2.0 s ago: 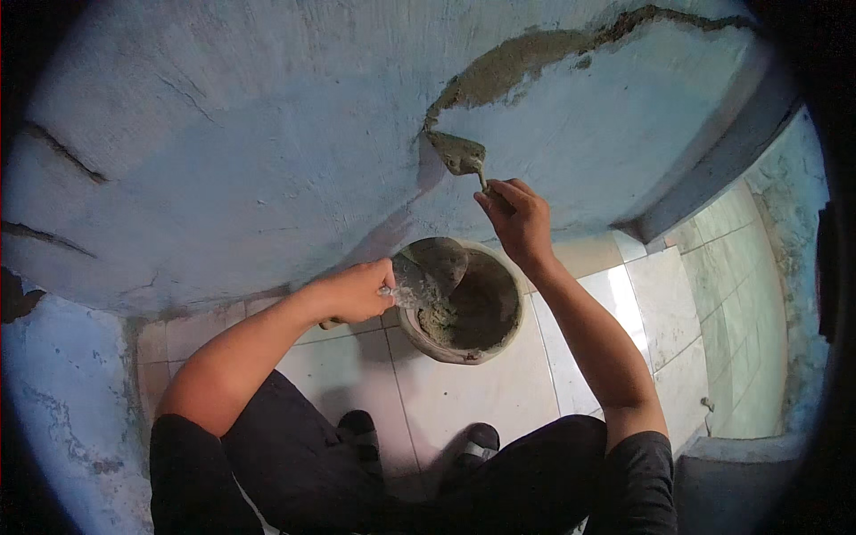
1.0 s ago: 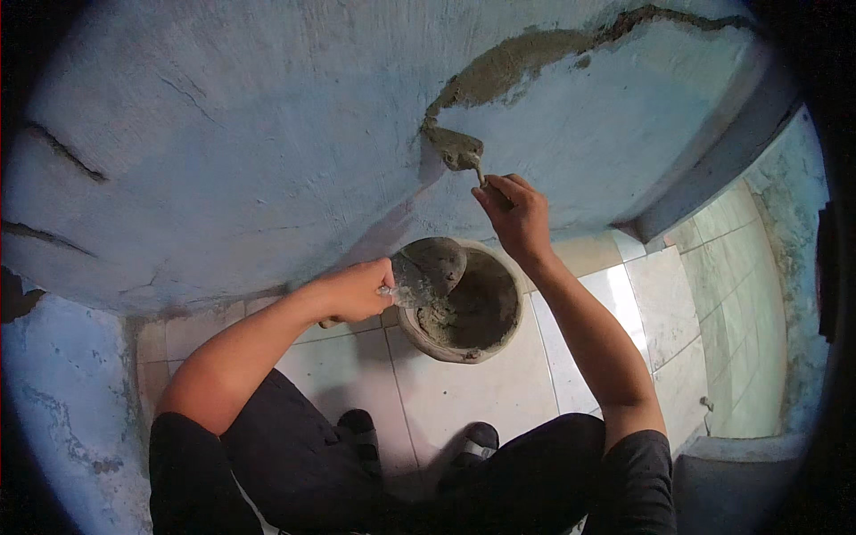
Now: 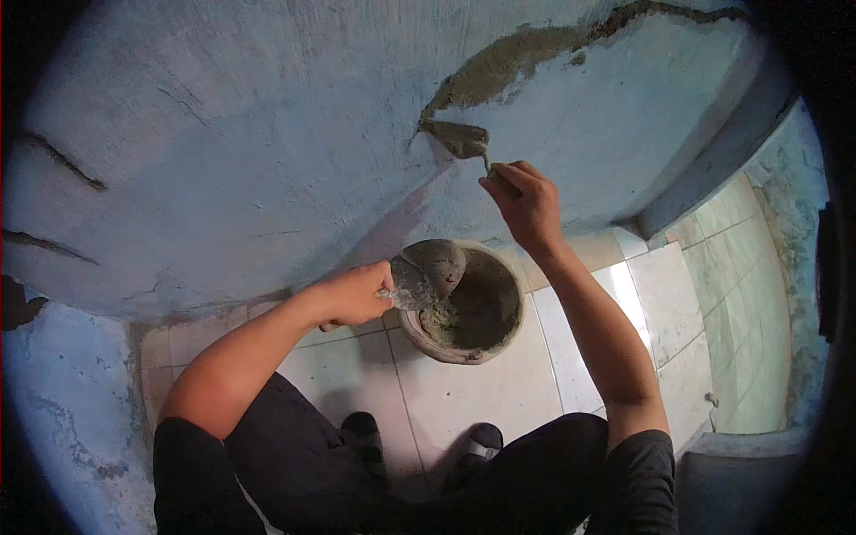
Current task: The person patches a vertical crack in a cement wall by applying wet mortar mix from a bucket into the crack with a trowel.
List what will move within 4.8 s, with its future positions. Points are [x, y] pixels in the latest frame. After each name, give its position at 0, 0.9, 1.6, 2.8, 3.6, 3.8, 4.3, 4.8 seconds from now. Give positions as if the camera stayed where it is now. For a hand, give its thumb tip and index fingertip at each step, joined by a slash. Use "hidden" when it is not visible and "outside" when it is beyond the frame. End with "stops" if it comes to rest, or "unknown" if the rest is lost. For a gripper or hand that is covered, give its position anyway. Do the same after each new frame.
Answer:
small pointed trowel: [467, 142] [471, 134] [487, 267] [561, 266] [568, 94] [561, 72] [549, 74] [547, 74]
large rounded trowel with wooden handle: [419, 278] [419, 278] [433, 269] [447, 268] [436, 287] [435, 285] [433, 282] [429, 278]
left hand: [390, 303]/[381, 291] [391, 303]/[384, 289] [410, 294]/[403, 283] [414, 293]/[409, 289] [403, 313]/[396, 301] [405, 309]/[398, 299] [402, 309]/[394, 298] [401, 303]/[393, 293]
right hand: [487, 182]/[494, 168] [491, 176]/[497, 162] [519, 270]/[521, 271] [561, 308]/[565, 299] [569, 120]/[570, 102] [566, 105]/[565, 89] [547, 114]/[550, 92] [544, 114]/[549, 92]

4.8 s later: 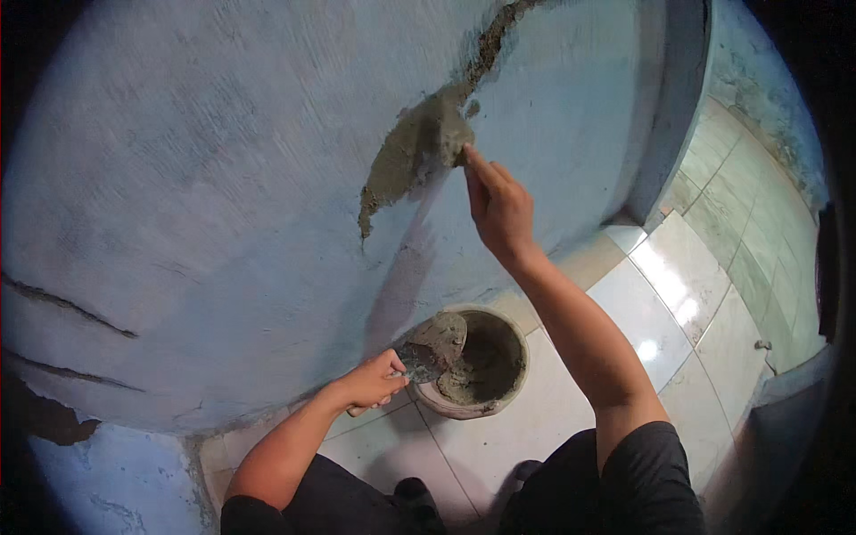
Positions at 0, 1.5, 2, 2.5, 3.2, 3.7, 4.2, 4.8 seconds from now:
small pointed trowel: [453, 136] [427, 147] [429, 145] [425, 148] [418, 159] [384, 175] [392, 190] [405, 177]
large rounded trowel with wooden handle: [428, 350] [418, 361] [409, 359] [408, 361] [454, 335] [451, 344] [456, 342] [442, 366]
left hand: [408, 379]/[402, 372] [414, 386]/[408, 380] [408, 387]/[402, 378] [407, 388]/[400, 379] [411, 388]/[402, 381] [414, 388]/[408, 381] [417, 386]/[413, 379] [426, 384]/[420, 376]
right hand: [466, 176]/[462, 153] [412, 186]/[424, 163] [411, 179]/[422, 159] [410, 185]/[420, 163] [403, 202]/[415, 175] [378, 218]/[390, 187] [396, 234]/[408, 199] [412, 224]/[413, 188]

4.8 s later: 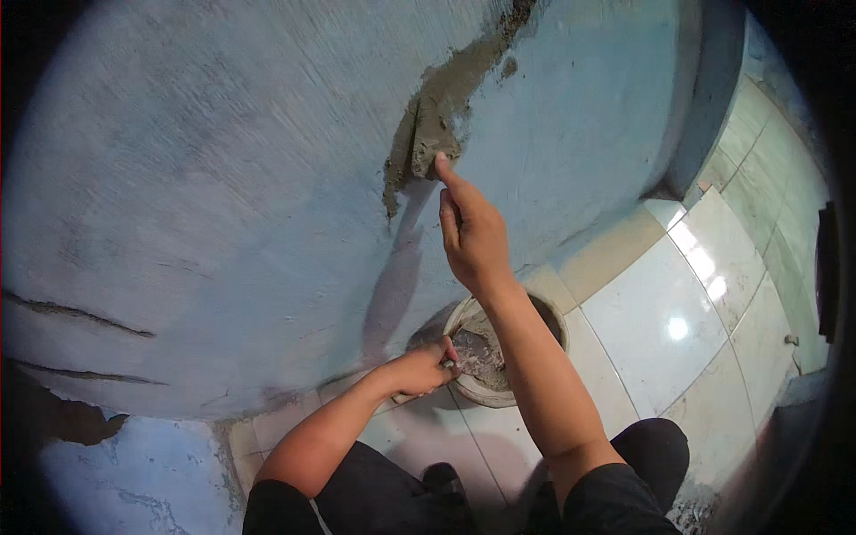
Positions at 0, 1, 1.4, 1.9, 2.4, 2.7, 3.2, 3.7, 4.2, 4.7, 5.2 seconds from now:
small pointed trowel: [433, 147] [428, 152] [416, 180] [433, 162] [411, 204] [422, 200] [422, 209] [462, 267] [543, 318] [546, 288] [547, 294]
large rounded trowel with wooden handle: [476, 352] [478, 351] [478, 353] [475, 350] [476, 354] [480, 351] [479, 347] [483, 341] [466, 336] [476, 336] [471, 328]
left hand: [459, 372]/[453, 362] [463, 371]/[455, 362] [467, 371]/[458, 361] [459, 372]/[453, 359] [457, 371]/[455, 357] [460, 374]/[452, 361] [461, 372]/[452, 361] [463, 369]/[453, 359] [448, 368]/[440, 360] [449, 361]/[448, 362] [443, 354]/[445, 357]
right hand: [443, 200]/[442, 158] [443, 206]/[439, 164] [436, 232]/[427, 192] [448, 216]/[442, 174] [439, 251]/[423, 214] [446, 244]/[433, 208] [448, 248]/[431, 218] [501, 277]/[477, 265] [575, 325]/[555, 317] [549, 309]/[557, 287] [562, 320]/[568, 306]

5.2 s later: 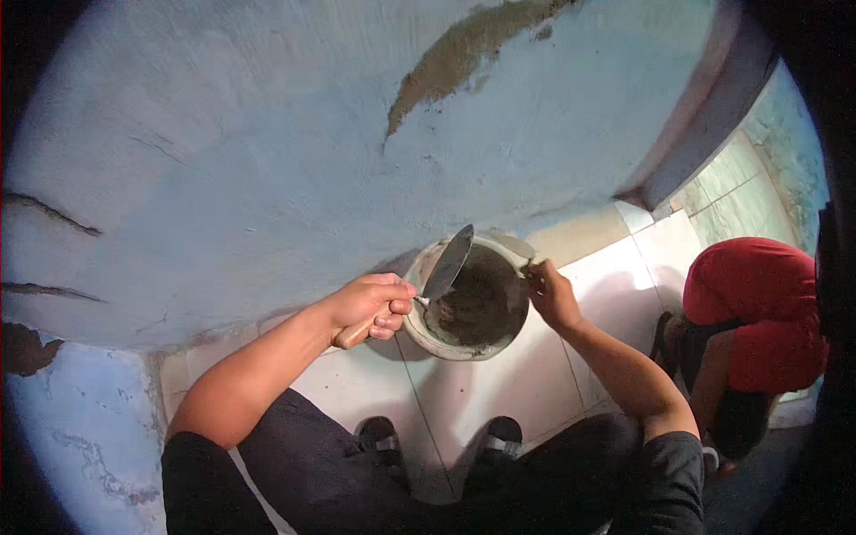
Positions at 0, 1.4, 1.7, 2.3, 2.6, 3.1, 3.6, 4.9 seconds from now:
small pointed trowel: [514, 257] [430, 126] [436, 116] [422, 157] [428, 147] [429, 149] [425, 158] [432, 143]
large rounded trowel with wooden handle: [443, 267] [430, 299] stops
left hand: [410, 289]/[411, 294] [401, 327]/[394, 318] stops
right hand: [524, 285]/[532, 273] [452, 177]/[464, 167] [458, 161]/[471, 155] [453, 191]/[462, 180] [455, 189]/[466, 181] [455, 192]/[464, 182] [453, 193]/[462, 183] [456, 185]/[465, 176]

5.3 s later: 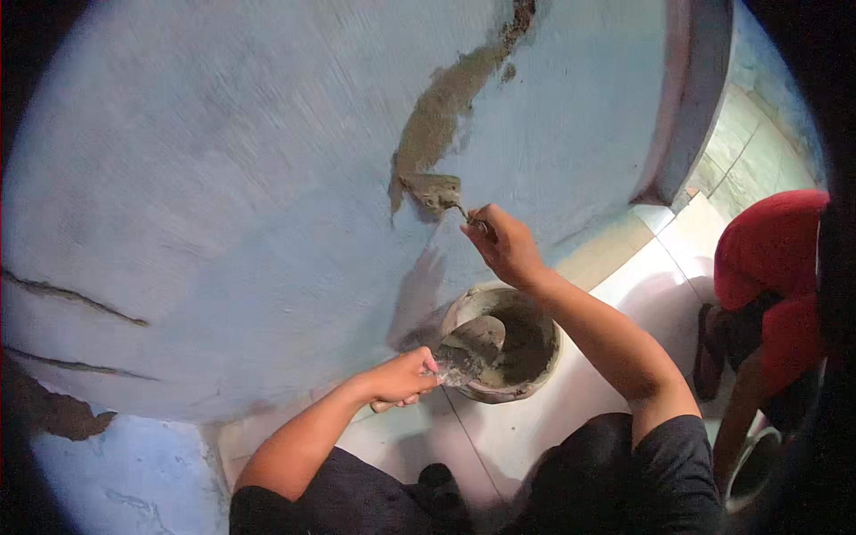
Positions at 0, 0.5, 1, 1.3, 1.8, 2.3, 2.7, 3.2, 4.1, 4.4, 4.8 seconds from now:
small pointed trowel: [439, 193] [426, 235] [435, 174] [474, 108] [422, 196] [463, 123] [437, 168] [438, 176] [452, 67] [454, 139] [427, 133]
large rounded trowel with wooden handle: [464, 353] [465, 353] [467, 353] [468, 354] [472, 354] [471, 355] [472, 354] [473, 354] [475, 361] [503, 350] [494, 346]
left hand: [440, 381]/[432, 373] [441, 382]/[434, 374] [443, 383]/[436, 375] [443, 383]/[436, 375] [447, 384]/[439, 376] [445, 385]/[438, 378] [446, 384]/[438, 377] [448, 384]/[439, 376] [451, 388]/[445, 377] [458, 390]/[444, 395] [446, 391]/[448, 371]
right hand: [464, 238]/[472, 227] [462, 253]/[470, 242] [470, 210]/[479, 199] [495, 156]/[511, 150] [460, 219]/[472, 207] [497, 161]/[505, 150] [474, 202]/[485, 192] [471, 207]/[482, 197] [458, 124]/[474, 126] [431, 183]/[438, 182] [418, 181]/[426, 179]

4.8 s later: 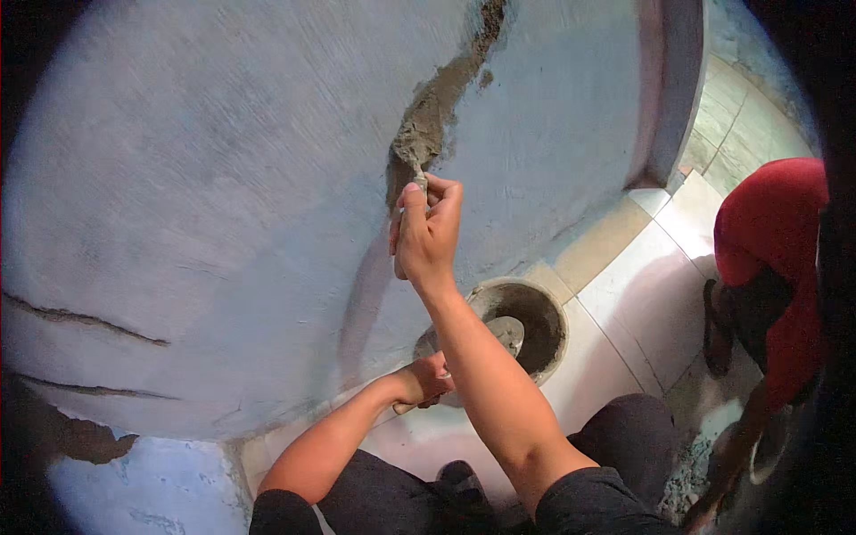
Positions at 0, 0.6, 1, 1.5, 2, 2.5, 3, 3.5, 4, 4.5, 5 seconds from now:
small pointed trowel: [417, 142] [420, 153] [403, 168] [437, 148] [437, 145] [443, 145] [434, 152] [433, 159] [437, 161] [428, 182] [419, 194]
large rounded trowel with wooden handle: [502, 338] [506, 339] [502, 341] [478, 362] [487, 356] [494, 354] [492, 355] [493, 354] [494, 354] [514, 332] [508, 338]
left hand: [459, 385]/[460, 366] [460, 385]/[457, 369] [461, 383]/[458, 382] [472, 378]/[466, 371] [478, 374]/[468, 369] stops
right hand: [413, 186]/[421, 184] [416, 198]/[424, 195] [413, 214]/[420, 209] [445, 185]/[441, 206] [450, 180]/[460, 199] [456, 181]/[464, 197] [452, 185]/[462, 202] [449, 192]/[461, 207] [448, 202]/[460, 215] [430, 225]/[438, 237] [423, 232]/[429, 243]

